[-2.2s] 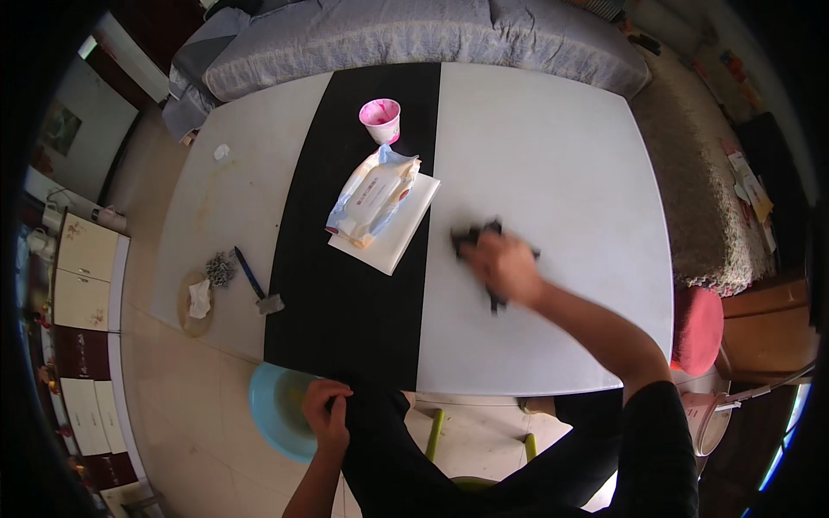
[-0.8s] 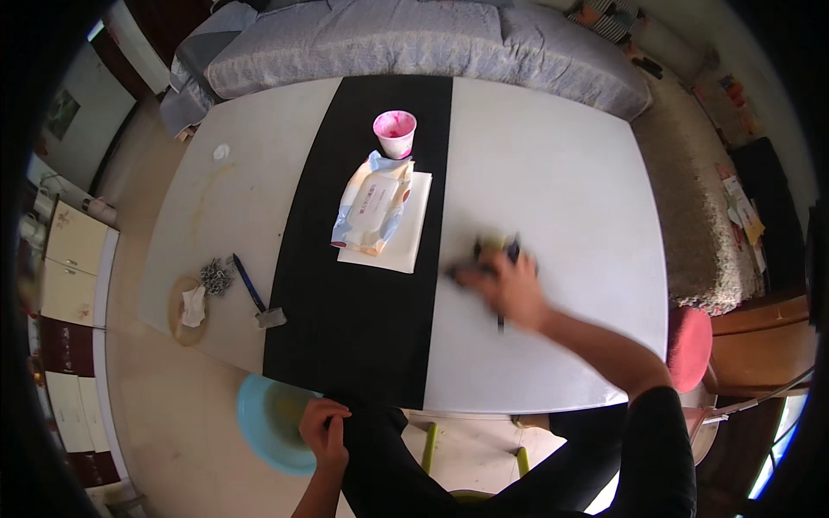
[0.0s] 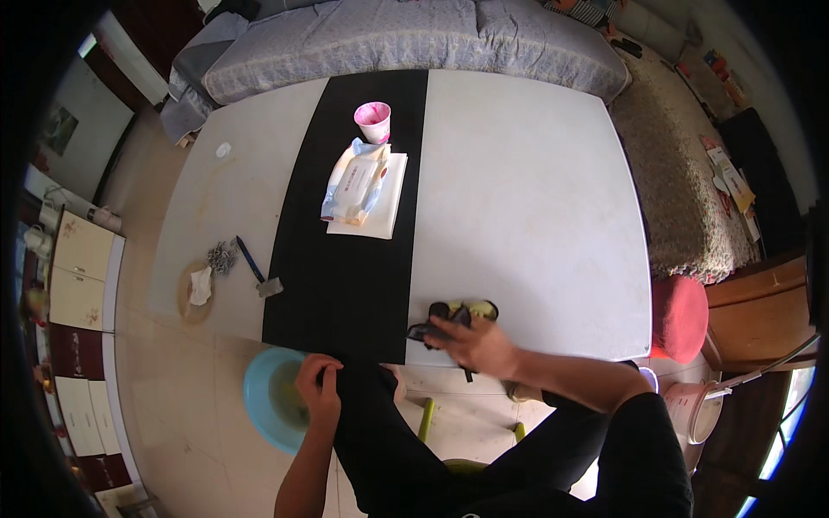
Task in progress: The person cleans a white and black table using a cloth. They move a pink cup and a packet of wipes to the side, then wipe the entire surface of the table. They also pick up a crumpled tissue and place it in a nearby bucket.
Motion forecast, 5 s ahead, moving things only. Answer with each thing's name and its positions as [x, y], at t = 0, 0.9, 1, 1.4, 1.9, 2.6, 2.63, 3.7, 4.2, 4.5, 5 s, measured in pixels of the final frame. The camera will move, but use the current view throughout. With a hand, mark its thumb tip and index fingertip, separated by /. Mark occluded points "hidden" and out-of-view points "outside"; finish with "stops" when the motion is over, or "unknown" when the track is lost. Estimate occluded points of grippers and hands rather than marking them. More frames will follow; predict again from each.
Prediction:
black and yellow-green cloth: [456, 322] [624, 280] [593, 263] [548, 223] [489, 213] [439, 315] [439, 313] [630, 335] [397, 342] [521, 345] [409, 312]
left hand: [331, 366]/[336, 369] [341, 357]/[346, 360] [342, 357]/[347, 360] [334, 361]/[338, 365] [331, 356]/[335, 359] [335, 352]/[340, 355] [334, 353]/[338, 356] [319, 357]/[325, 359] [315, 369]/[319, 370] [301, 381]/[305, 383] [311, 377]/[315, 379]
right hand: [457, 339]/[435, 328] [622, 271]/[632, 253] [573, 256]/[587, 234] [539, 236]/[536, 218] [474, 229]/[460, 210] [429, 322]/[411, 296] [440, 320]/[424, 295] [633, 335]/[641, 321] [388, 364]/[365, 343] [524, 349]/[517, 329] [404, 319]/[388, 298]

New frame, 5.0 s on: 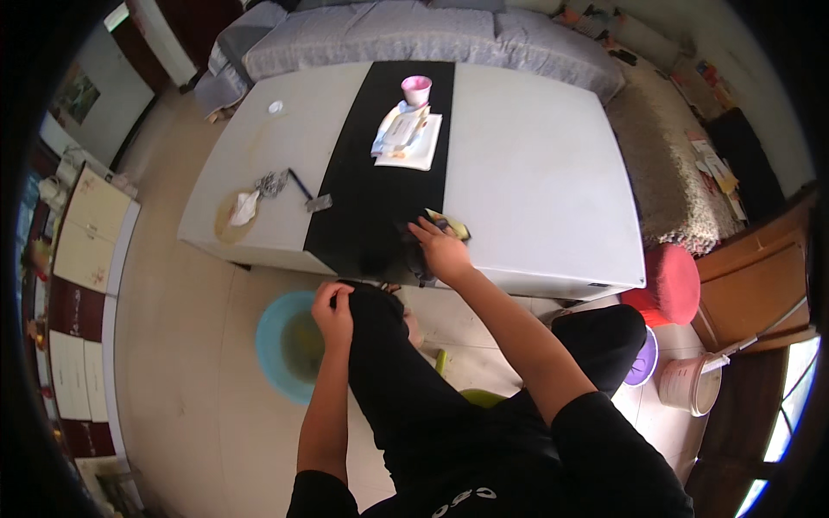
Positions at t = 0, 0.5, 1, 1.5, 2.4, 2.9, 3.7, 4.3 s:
black and yellow-green cloth: [435, 238] [547, 236] [535, 221] [483, 222] [487, 219] [483, 222] [488, 221] [494, 221]
light blue plastic basin: [295, 344] [295, 344] [295, 344] [295, 344] [295, 344] [295, 344] [295, 344] [226, 349]
green stool: [479, 396] [479, 396] [479, 396] [479, 396] [410, 408] stops
left hand: [343, 287]/[347, 290] [340, 285]/[343, 287] [315, 400]/[319, 400] [416, 456]/[422, 458] [364, 447]/[372, 451] [340, 444]/[347, 445] [296, 412]/[308, 410] [268, 382]/[279, 383]
right hand: [431, 244]/[417, 225] [522, 238]/[542, 218] [521, 231]/[524, 218] [457, 245]/[456, 223] [475, 251]/[469, 221] [460, 239]/[460, 213] [462, 240]/[465, 210] [472, 242]/[472, 210]

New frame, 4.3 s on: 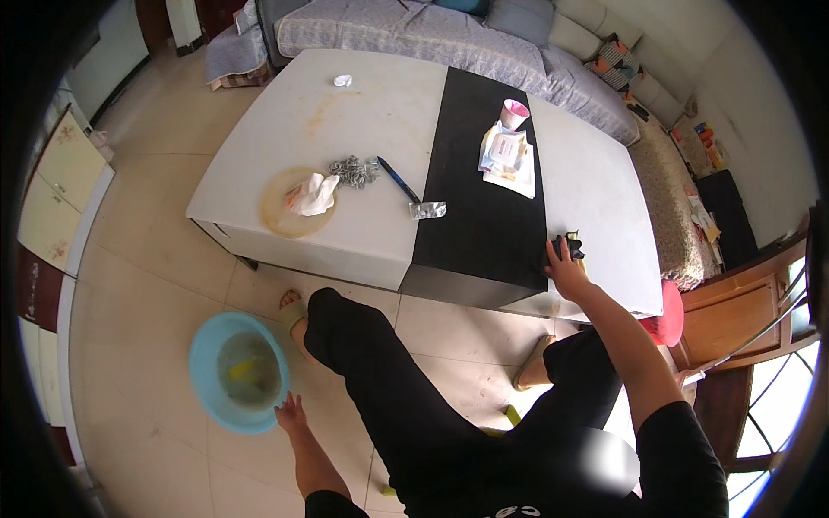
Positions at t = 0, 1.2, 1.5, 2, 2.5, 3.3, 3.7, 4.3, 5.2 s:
black and yellow-green cloth: [566, 253] [548, 240] [551, 245] [452, 241] [493, 228] [509, 219] stops
blue pen: [399, 180] [399, 180] [399, 180] [399, 180] [399, 180] [412, 179] [429, 146] [387, 149] [295, 125]
bunch of metal clips: [354, 171] [354, 171] [354, 171] [354, 171] [354, 171] [354, 171] [354, 171] [364, 178] [274, 192]
light blue plastic basin: [240, 372] [203, 347] stops
green stool: [490, 430] [455, 430] [399, 403] [366, 397] stops
left hand: [272, 404]/[281, 404] [343, 468]/[353, 476] [274, 452]/[283, 462] [271, 412]/[280, 420] [149, 290]/[150, 283] [385, 200]/[400, 189] [398, 159]/[404, 155] [354, 201]/[366, 169] [281, 184]/[276, 175]
right hand: [545, 270]/[548, 240] [535, 278]/[533, 247] [536, 283]/[532, 252] [434, 274]/[426, 250] [459, 235]/[466, 217] [482, 226]/[488, 209] stops

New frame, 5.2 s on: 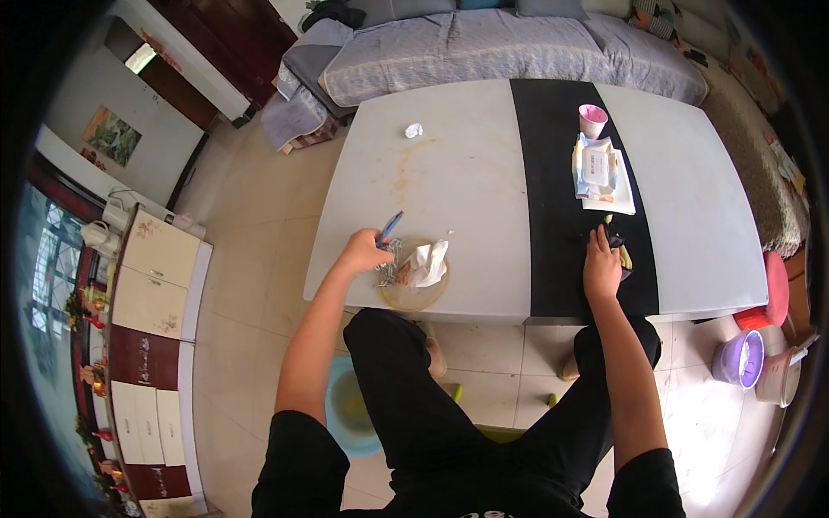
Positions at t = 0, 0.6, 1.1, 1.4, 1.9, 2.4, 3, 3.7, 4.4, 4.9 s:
black and yellow-green cloth: [614, 251] [614, 251] [614, 251] [614, 251] [614, 251] [614, 251] [614, 251] [553, 205] [660, 302] [631, 328]
blue pen: [389, 228] [408, 248] [422, 269] [422, 269] [422, 269] [422, 269] [422, 269] [415, 281] [558, 250] [621, 239]
silver foil blister pack: [531, 259] [531, 259] [531, 259] [531, 259] [531, 259] [531, 259] [531, 259] [418, 285] hidden hidden
bunch of metal clips: [386, 265] [396, 250] [397, 255] [399, 258] [414, 267] [414, 267] [414, 267] [404, 298] [546, 231] [605, 231]
translucent amber plate: [413, 275] [413, 275] [413, 275] [413, 275] [413, 275] [413, 275] [432, 278] [422, 303] [561, 243] [614, 244]
large crumpled white tissue: [427, 263] [427, 263] [427, 263] [446, 263] [455, 278] [455, 278] [455, 278] [449, 302] [585, 251] [635, 249]
left hand: [390, 257]/[383, 247] [410, 262]/[399, 251] [421, 263]/[381, 241] [454, 286]/[402, 244] [399, 254]/[386, 248] [407, 269]/[407, 263] [397, 288]/[393, 289] [396, 324]/[397, 320] [524, 254]/[522, 252] [591, 248]/[577, 250]
right hand: [595, 249]/[595, 230] [594, 249]/[596, 233] [594, 248]/[596, 231] [595, 248]/[597, 232] [592, 247]/[596, 232] [593, 249]/[595, 233] [590, 249]/[593, 234] [539, 217]/[536, 201] [665, 302]/[656, 301] [632, 333]/[631, 321]

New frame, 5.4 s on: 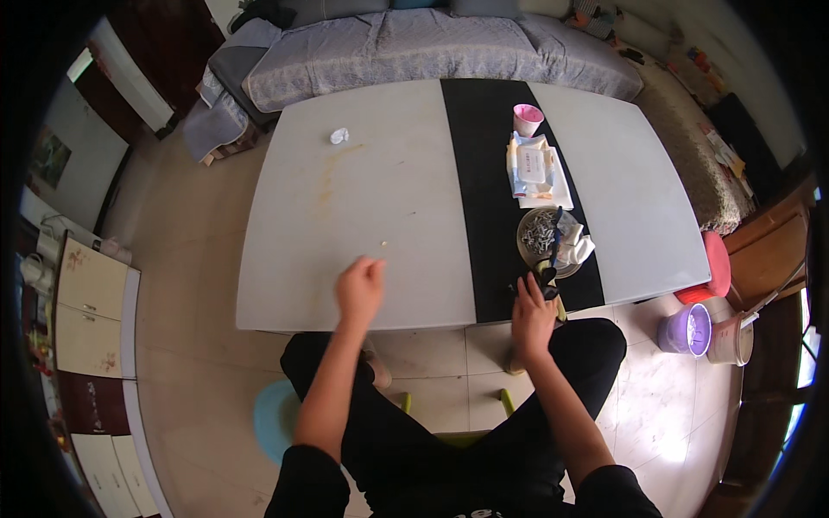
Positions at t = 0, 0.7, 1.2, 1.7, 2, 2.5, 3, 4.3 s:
black and yellow-green cloth: [543, 287] [524, 257] [413, 241] [401, 238] [502, 196] [427, 220] [358, 262] [367, 296]
left hand: [381, 262]/[372, 273] [287, 309]/[291, 318] [296, 301]/[301, 311] [301, 298]/[306, 310] [300, 307]/[305, 318] [298, 306]/[304, 316] [302, 310]/[306, 318] [387, 315]/[385, 292]
right hand: [519, 299]/[523, 279] [512, 273]/[512, 253] [419, 259]/[407, 242] [412, 252]/[402, 236] [486, 198]/[486, 185] [434, 237]/[425, 221] [369, 273]/[357, 257] [505, 324]/[505, 297]

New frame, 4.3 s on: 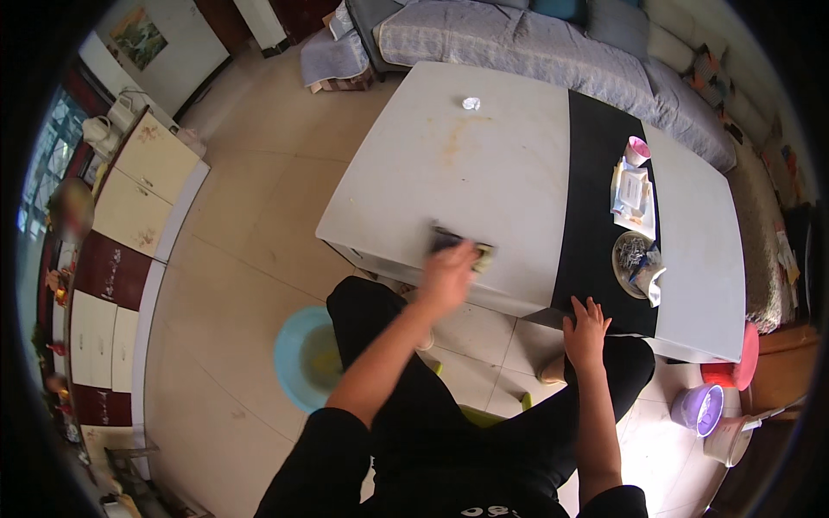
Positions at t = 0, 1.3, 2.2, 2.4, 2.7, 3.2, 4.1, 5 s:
black and yellow-green cloth: [461, 247] [366, 231] [379, 236] [375, 205] [363, 192] [339, 175] [372, 202] [498, 234]
left hand: [468, 274]/[475, 252] [377, 254]/[390, 234] [371, 249]/[391, 237] [369, 222]/[385, 206] [367, 214]/[376, 192] [349, 193]/[351, 175] [383, 220]/[388, 201] [494, 255]/[508, 242]

